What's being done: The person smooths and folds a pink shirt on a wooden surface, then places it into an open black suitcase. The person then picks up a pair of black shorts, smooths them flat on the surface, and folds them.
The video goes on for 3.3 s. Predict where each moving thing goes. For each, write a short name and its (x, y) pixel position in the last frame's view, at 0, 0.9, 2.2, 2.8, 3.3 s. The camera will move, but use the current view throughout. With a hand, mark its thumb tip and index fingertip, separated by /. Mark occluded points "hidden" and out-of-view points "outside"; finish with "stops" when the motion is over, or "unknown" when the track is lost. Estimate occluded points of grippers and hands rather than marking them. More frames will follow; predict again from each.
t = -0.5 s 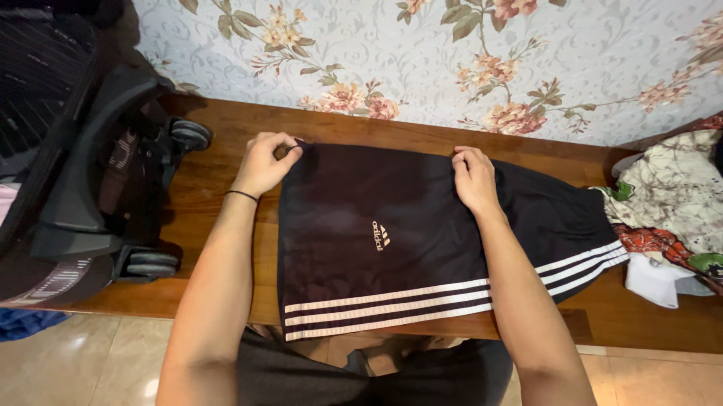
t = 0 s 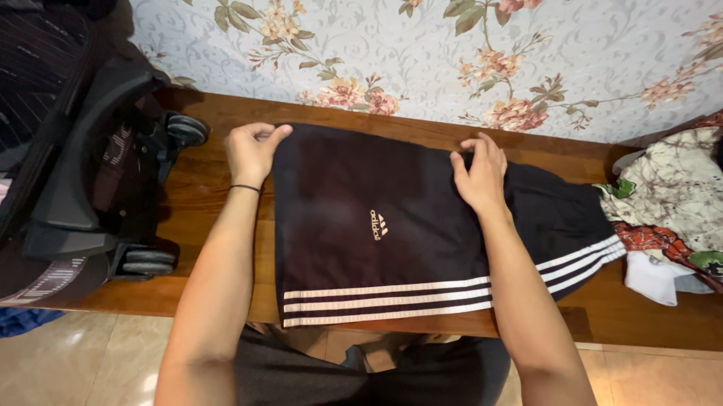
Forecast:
black shorts with white stripes: (427, 223) (428, 222) (409, 210) (400, 215) (402, 212)
left hand: (289, 131)/(274, 134) (330, 158)/(314, 127) (325, 190)/(308, 143) (393, 172)/(378, 142) (305, 138)/(284, 111)
right hand: (459, 155)/(465, 148) (448, 177)/(484, 160) (437, 184)/(468, 155) (398, 182)/(405, 150) (393, 181)/(405, 152)

